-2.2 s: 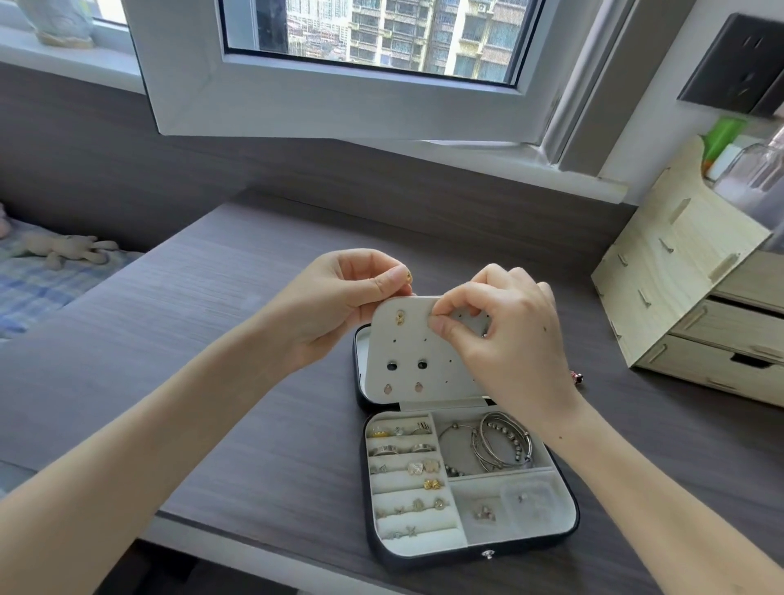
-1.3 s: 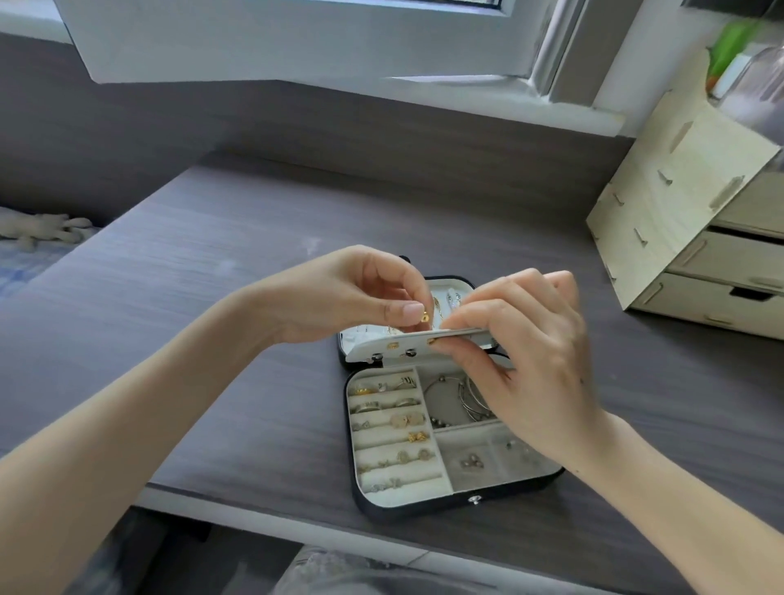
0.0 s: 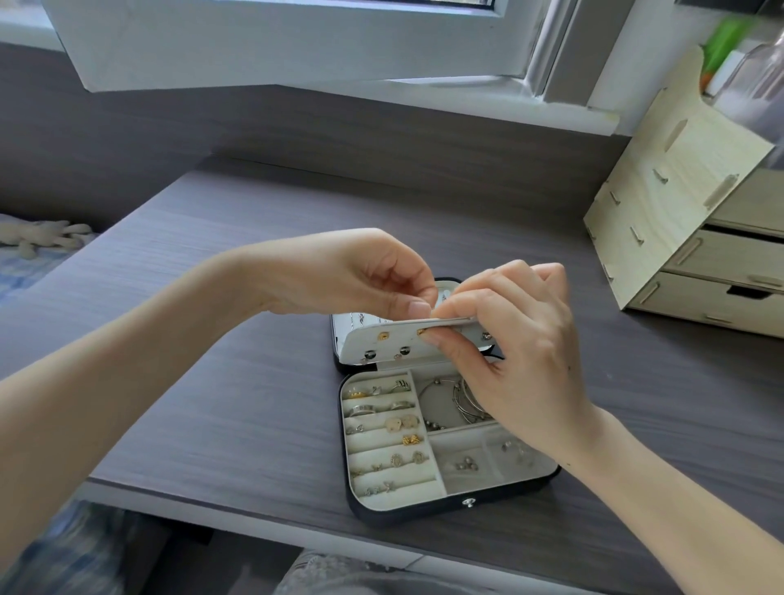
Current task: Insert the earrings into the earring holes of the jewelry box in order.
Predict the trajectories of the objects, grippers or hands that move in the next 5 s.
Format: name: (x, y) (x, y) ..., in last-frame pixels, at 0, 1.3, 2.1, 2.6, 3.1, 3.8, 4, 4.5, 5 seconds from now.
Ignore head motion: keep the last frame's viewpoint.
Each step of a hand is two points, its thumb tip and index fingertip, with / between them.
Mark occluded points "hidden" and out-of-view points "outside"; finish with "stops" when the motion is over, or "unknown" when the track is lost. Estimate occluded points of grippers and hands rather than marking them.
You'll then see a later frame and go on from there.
white perforated earring panel: (416, 340) (418, 302) (413, 298) (410, 301) (415, 305) (412, 298) stops
white square stud earring: hidden hidden (416, 257) (404, 269) (410, 279) (410, 278) (410, 277) (400, 275) (390, 280)
left hand: (433, 312)/(425, 324) (389, 260)/(400, 250) (414, 254)/(408, 255) (410, 268)/(408, 284) (417, 282)/(419, 290) (417, 273)/(422, 280) (421, 273)/(414, 282) (408, 258)/(397, 270) (390, 248)/(390, 266)
right hand: (425, 307)/(439, 311) (549, 347)/(556, 342) (411, 258)/(412, 251) (392, 273)/(400, 262) (400, 293)/(410, 284) (404, 287)/(412, 285) (403, 283)/(414, 285) (403, 265)/(410, 269) (386, 286)/(397, 285)

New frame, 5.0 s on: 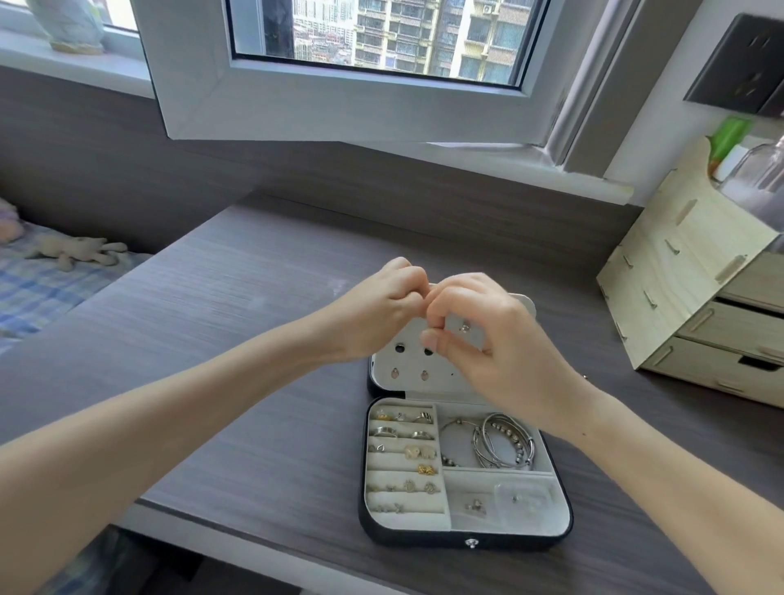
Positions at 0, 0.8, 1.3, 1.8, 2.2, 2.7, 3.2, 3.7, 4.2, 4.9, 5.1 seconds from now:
white perforated earring panel: (448, 343) (448, 342) (449, 351) (474, 397) (476, 401) (477, 402) (473, 396) (475, 402) (472, 378) (454, 341) (451, 342)
white square stud earring: (426, 326) (397, 330) (398, 339) hidden hidden hidden hidden hidden hidden hidden hidden
left hand: (425, 296)/(426, 313) (381, 289)/(384, 297) (371, 307)/(384, 322) (402, 382)/(413, 390) (407, 387)/(415, 396) (413, 395)/(419, 395) (414, 383)/(417, 390) (414, 387)/(413, 390) (416, 352)/(418, 360) (405, 321)/(407, 308) (403, 319)/(404, 306)
right hand: (423, 332)/(432, 332) (397, 325)/(406, 330) (395, 333)/(432, 303) (410, 379)/(444, 387) (408, 384)/(444, 390) (409, 386)/(445, 393) (407, 376)/(445, 387) (409, 381)/(444, 393) (408, 348)/(447, 352) (582, 339)/(572, 347) (563, 353)/(558, 355)

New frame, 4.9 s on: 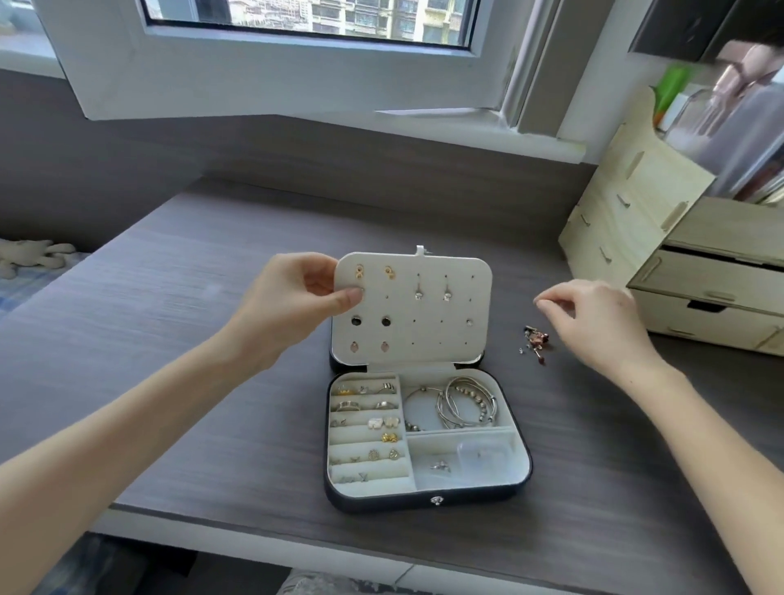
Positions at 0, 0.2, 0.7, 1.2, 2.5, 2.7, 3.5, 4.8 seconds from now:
white perforated earring panel: (412, 310) (409, 311) (409, 311) (401, 317) (402, 317) (402, 317) (403, 315) (422, 370)
white square stud earring: hidden hidden (474, 274) (384, 270) (387, 307) (395, 316) (389, 306) hidden
left hand: (361, 295)/(362, 281) (360, 293)/(359, 279) (381, 264)/(380, 250) (387, 266)/(385, 264) (398, 281)/(396, 295) (398, 277)/(397, 279) (369, 266)/(376, 268) (402, 370)/(408, 372)
right hand: (541, 298)/(533, 307) (525, 314)/(521, 317) (478, 258)/(477, 269) (378, 248)/(387, 265) (382, 309)/(384, 305) (391, 313)/(399, 311) (380, 304)/(421, 262) (400, 352)/(441, 360)

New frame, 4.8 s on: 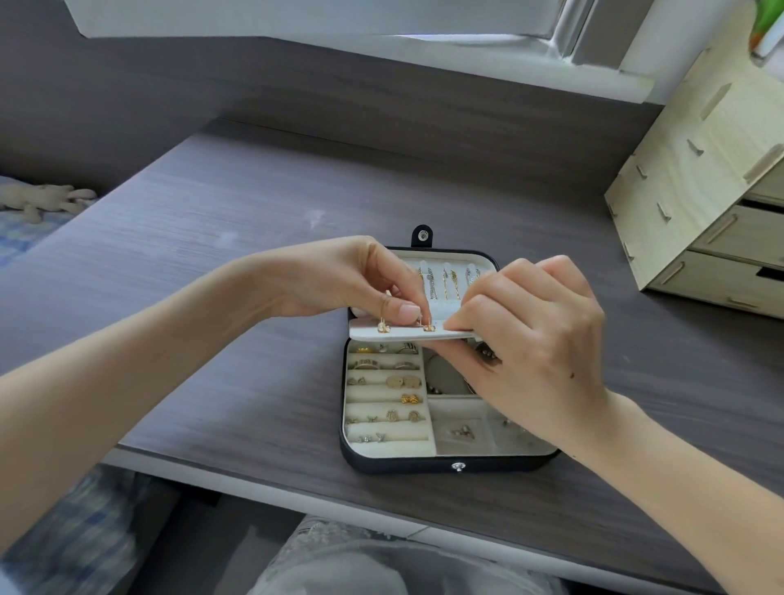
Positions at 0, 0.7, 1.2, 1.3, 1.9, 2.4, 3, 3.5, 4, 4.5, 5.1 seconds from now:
white perforated earring panel: (447, 331) (451, 321) (449, 306) (448, 298) (444, 269) (442, 265) (443, 265) (443, 265) (440, 265) (439, 274) (456, 334)
white square stud earring: hidden hidden (418, 307) (418, 297) hidden hidden (415, 255) stops
black clover stud earring: hidden hidden hidden hidden hidden (581, 297) (450, 232) (460, 278) (442, 292) (445, 289) hidden
left hand: (425, 329)/(432, 332) (432, 313)/(434, 309) (425, 282)/(436, 294) (436, 230)/(437, 258) (423, 249)/(422, 218) (440, 232)/(454, 199) (471, 224)/(465, 231) (442, 199)/(436, 216) (414, 168)/(413, 187) (403, 167)/(412, 191) (443, 295)/(444, 311)
right hand: (424, 311)/(469, 321) (423, 301)/(470, 311) (422, 278)/(472, 285) (417, 271)/(468, 273) (591, 260)/(578, 263) (590, 297)/(583, 296) (450, 234)/(450, 219) (462, 267)/(464, 269) (446, 276)/(452, 285) (451, 277)/(485, 205) (487, 305)/(499, 321)

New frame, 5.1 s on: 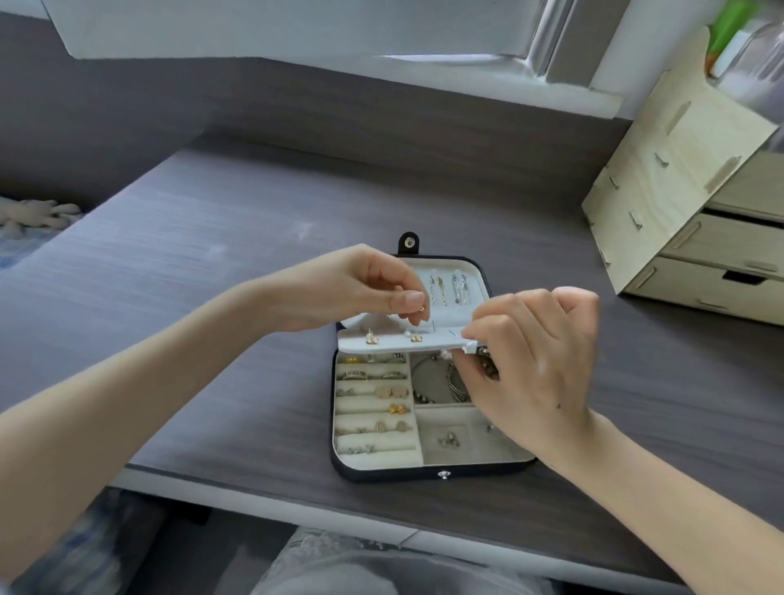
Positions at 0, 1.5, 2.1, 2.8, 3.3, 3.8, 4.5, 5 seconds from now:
white perforated earring panel: (441, 341) (439, 341) (440, 344) (425, 279) (422, 278) (424, 281) stops
black clover stud earring: hidden hidden hidden hidden (544, 312) (512, 291) (438, 242) (447, 243)
left hand: (427, 303)/(429, 319) (443, 306)/(445, 310) (443, 326)/(439, 332) (430, 240)/(435, 246) (425, 234)/(447, 218) (461, 253)/(463, 247) (447, 230)/(448, 243) (458, 223)/(452, 241)
right hand: (470, 312)/(481, 327) (480, 310)/(482, 325) (482, 313)/(480, 327) (552, 247)/(544, 246) (549, 317)/(552, 318) (454, 237)/(473, 244) (441, 237)/(443, 232) (443, 239)/(447, 241)

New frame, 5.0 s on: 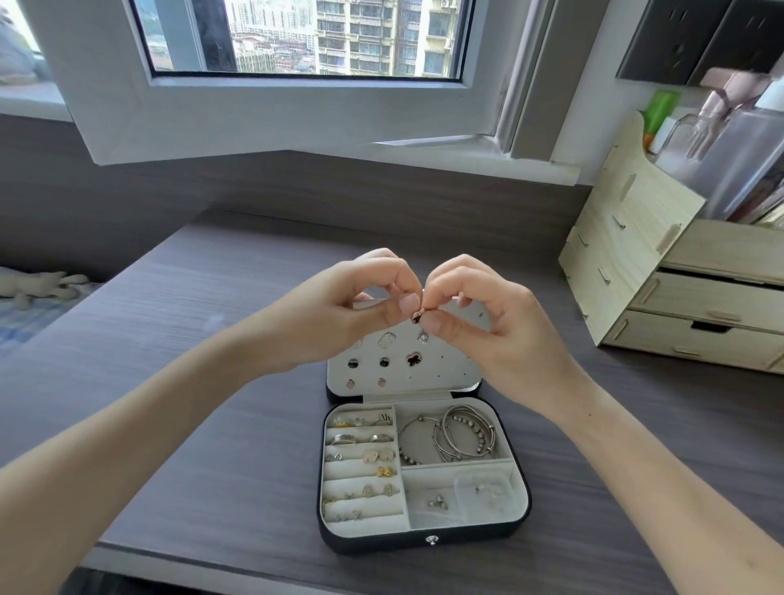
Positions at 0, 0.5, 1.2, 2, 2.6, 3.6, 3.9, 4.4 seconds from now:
white perforated earring panel: (408, 348) (409, 342) (417, 356) (420, 402) stops
black clover stud earring: (419, 317) (445, 364) (443, 370) hidden hidden hidden hidden hidden
left hand: (427, 300)/(425, 314) (407, 270)/(407, 292) (415, 292)/(408, 315) (450, 374)/(445, 393) (450, 375)/(441, 390) (446, 374)/(439, 388) (451, 373)/(444, 389) (453, 378)/(440, 392)
right hand: (415, 314)/(420, 314) (446, 356)/(455, 358) (445, 360)/(485, 311) (460, 377)/(505, 384) stops

